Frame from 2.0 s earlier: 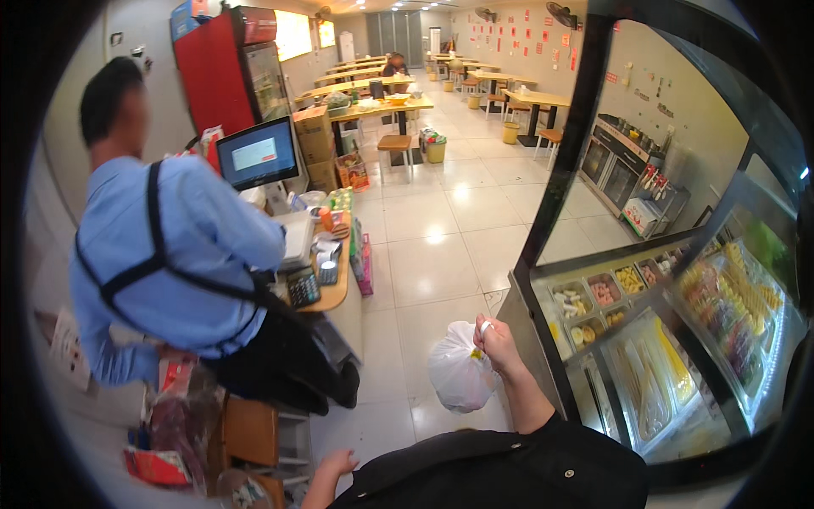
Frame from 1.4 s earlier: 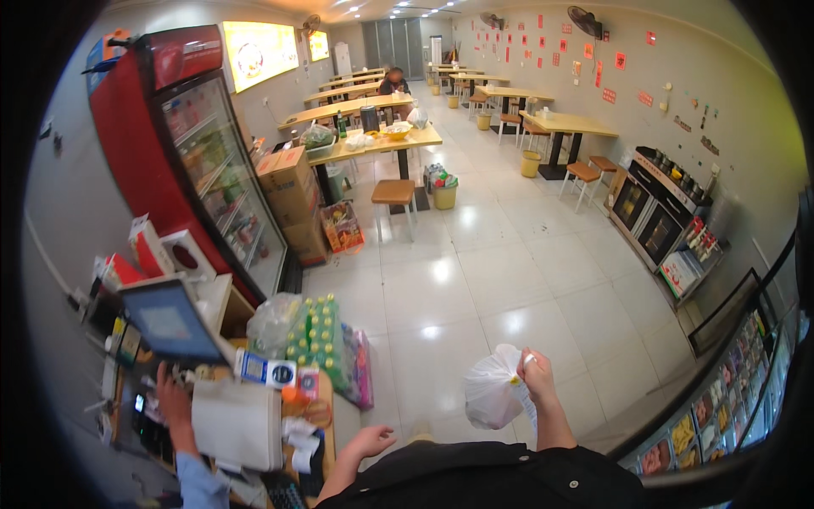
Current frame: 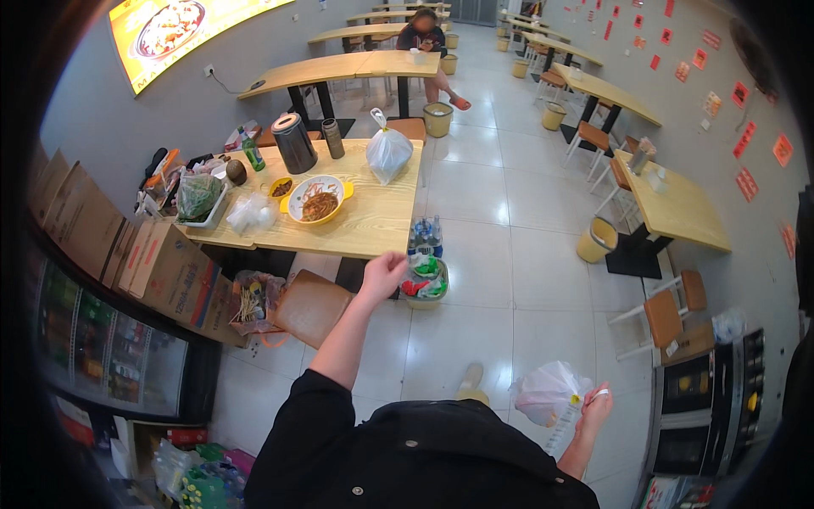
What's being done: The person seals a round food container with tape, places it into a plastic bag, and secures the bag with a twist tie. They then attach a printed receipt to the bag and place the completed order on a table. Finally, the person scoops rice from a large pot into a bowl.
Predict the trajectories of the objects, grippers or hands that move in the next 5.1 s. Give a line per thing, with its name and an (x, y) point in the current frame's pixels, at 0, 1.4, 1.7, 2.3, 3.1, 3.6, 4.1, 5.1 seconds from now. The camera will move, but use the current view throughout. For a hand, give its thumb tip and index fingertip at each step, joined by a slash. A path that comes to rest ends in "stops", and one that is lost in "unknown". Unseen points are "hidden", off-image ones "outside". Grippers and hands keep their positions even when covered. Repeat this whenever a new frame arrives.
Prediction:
white plastic takeout bag: (551, 393) (530, 176) (520, 164) (462, 142) (396, 197) (382, 189) stops
left hand: (405, 263)/(402, 259) (377, 160)/(379, 163) (381, 159)/(381, 161) (450, 191)/(426, 196) (391, 230)/(381, 243) (382, 226)/(374, 239) (475, 335)/(469, 347) (514, 489)/(511, 491)
right hand: (608, 382)/(595, 395) (549, 168)/(552, 174) (537, 159)/(542, 165) (464, 141)/(470, 146) (369, 176)/(373, 186) (390, 168)/(378, 166) (484, 213)/(483, 214) (465, 405)/(459, 402)

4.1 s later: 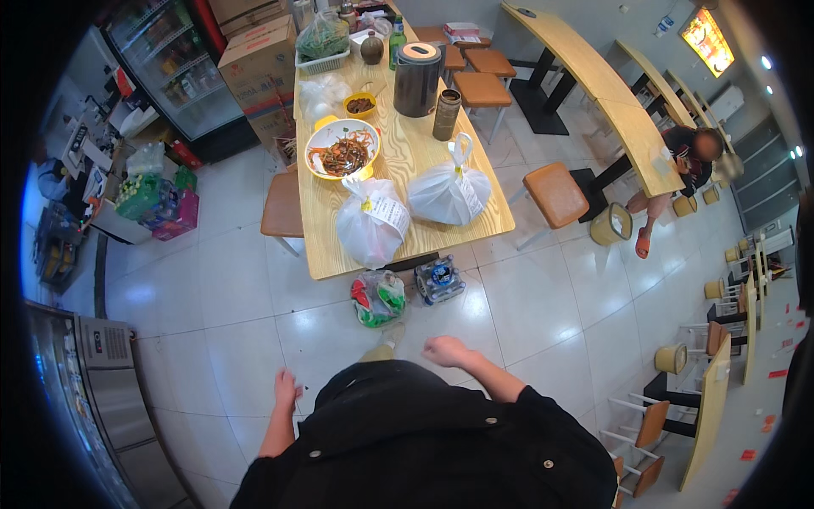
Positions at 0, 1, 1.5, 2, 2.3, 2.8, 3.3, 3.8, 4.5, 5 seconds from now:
left hand: (289, 373)/(284, 369) (196, 423)/(199, 422) (207, 427)/(208, 432) (130, 376)/(132, 376) (95, 328)/(98, 328) (103, 319)/(106, 321) (81, 299)/(84, 300) (76, 308)/(79, 311) (60, 320)/(61, 320) (57, 330)/(59, 331)
right hand: (424, 354)/(428, 352) (220, 374)/(225, 369) (142, 304)/(146, 299) (108, 297)/(113, 294) (111, 266)/(115, 263) (81, 266)/(83, 265) (84, 243)/(86, 241) (63, 265)/(65, 263) (58, 275)/(59, 273) (49, 318)/(50, 317)

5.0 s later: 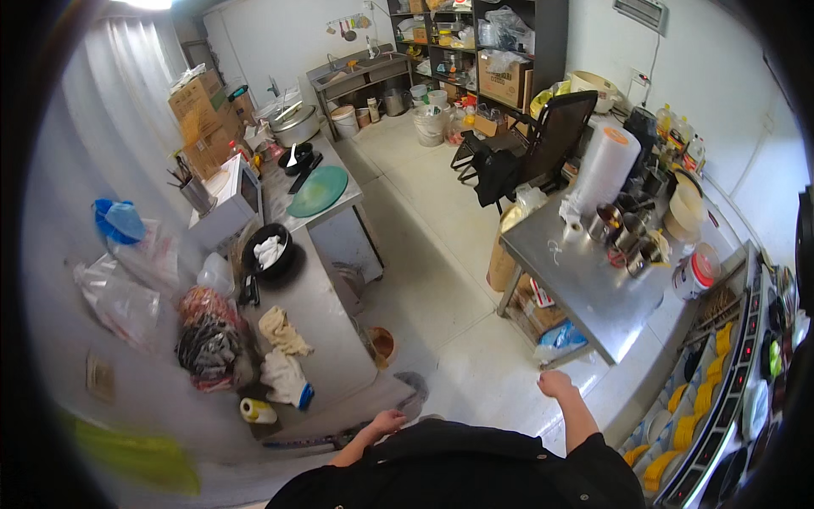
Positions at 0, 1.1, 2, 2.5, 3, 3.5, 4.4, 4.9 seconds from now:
left hand: (405, 419)/(404, 419) (567, 328)/(555, 338) (644, 317)/(635, 316) (644, 305)/(638, 299) (644, 307)/(636, 300) (647, 304)/(640, 299) (648, 304)/(644, 303) (600, 391)/(592, 392)
right hand: (539, 383)/(543, 384) (640, 365)/(638, 369) (694, 343)/(693, 347) (701, 324)/(700, 329) (702, 326)/(701, 332) (699, 334)/(697, 339) (679, 347)/(681, 351) (644, 366)/(642, 369)

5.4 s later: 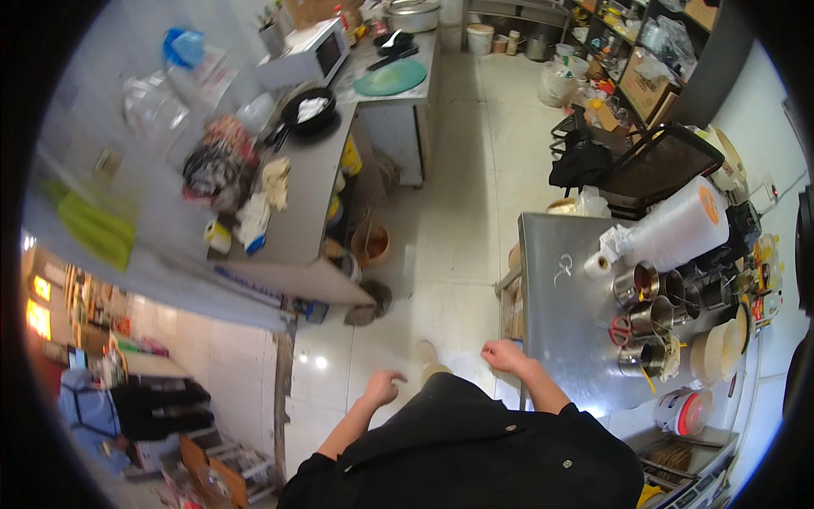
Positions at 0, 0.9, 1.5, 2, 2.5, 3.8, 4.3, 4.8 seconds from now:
metal pot lid with white handle: (413, 6) (413, 6) (413, 6) (413, 6) (413, 6) outside (444, 4) (412, 11)
left hand: (390, 387)/(404, 381) (436, 165)/(437, 166) (486, 95)/(484, 99) (486, 61)/(485, 65) (487, 57)/(484, 62) (453, 48)/(452, 51) (449, 41)/(449, 44) (446, 43)/(446, 46)
right hand: (483, 354)/(484, 354) (535, 224)/(532, 228) (557, 131)/(556, 130) (550, 103)/(553, 106) (524, 60)/(527, 63) outside outside (415, 7)/(410, 2)

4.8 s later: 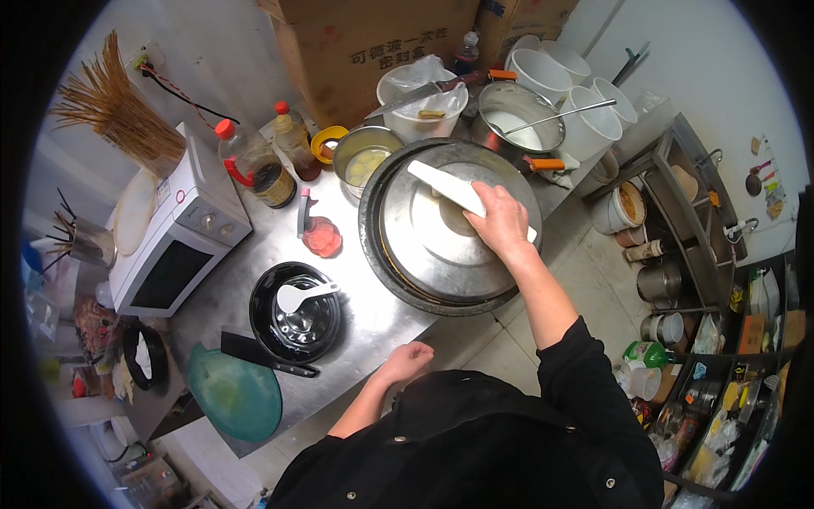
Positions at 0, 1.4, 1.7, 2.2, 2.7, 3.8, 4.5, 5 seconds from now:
metal pot lid with white handle: (450, 223) (256, 405) (240, 399) (243, 386) stops
white rice paddle: (301, 295) (301, 295) (301, 295) (294, 294) (404, 224) (420, 222) (433, 269) (440, 256)
left hand: (430, 357)/(429, 353) (375, 424)/(374, 417) (346, 441)/(346, 436) (332, 399)/(336, 391) (323, 347)/(335, 348) (412, 295)/(410, 293) stops
right hand: (471, 214)/(477, 187) (255, 410)/(225, 392) (239, 410)/(221, 395) (306, 290)/(310, 280) (435, 240)/(442, 232) (446, 234)/(446, 232) (466, 274)/(450, 266) (467, 257)/(455, 254)

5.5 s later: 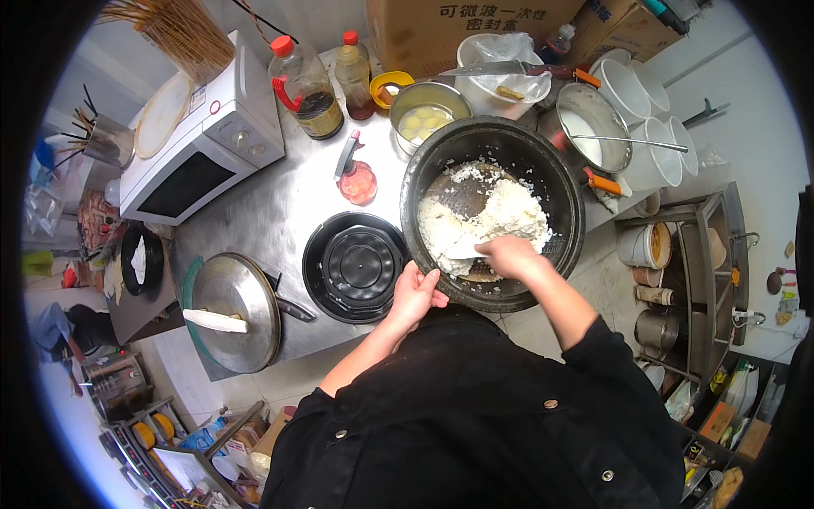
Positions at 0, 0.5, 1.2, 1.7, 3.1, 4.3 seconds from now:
white rice paddle: (466, 249) (441, 234) (453, 238) (473, 267) (468, 243) (545, 231)
left hand: (437, 269)/(435, 265) (435, 269)/(434, 265) (438, 268)/(434, 265) (437, 269)/(435, 266) (434, 272)/(433, 266) (447, 285)/(444, 280)
right hand: (489, 259)/(476, 248) (464, 237)/(462, 236) (480, 250)/(467, 242) (503, 276)/(491, 271) (500, 262)/(479, 247) (554, 252)/(549, 248)

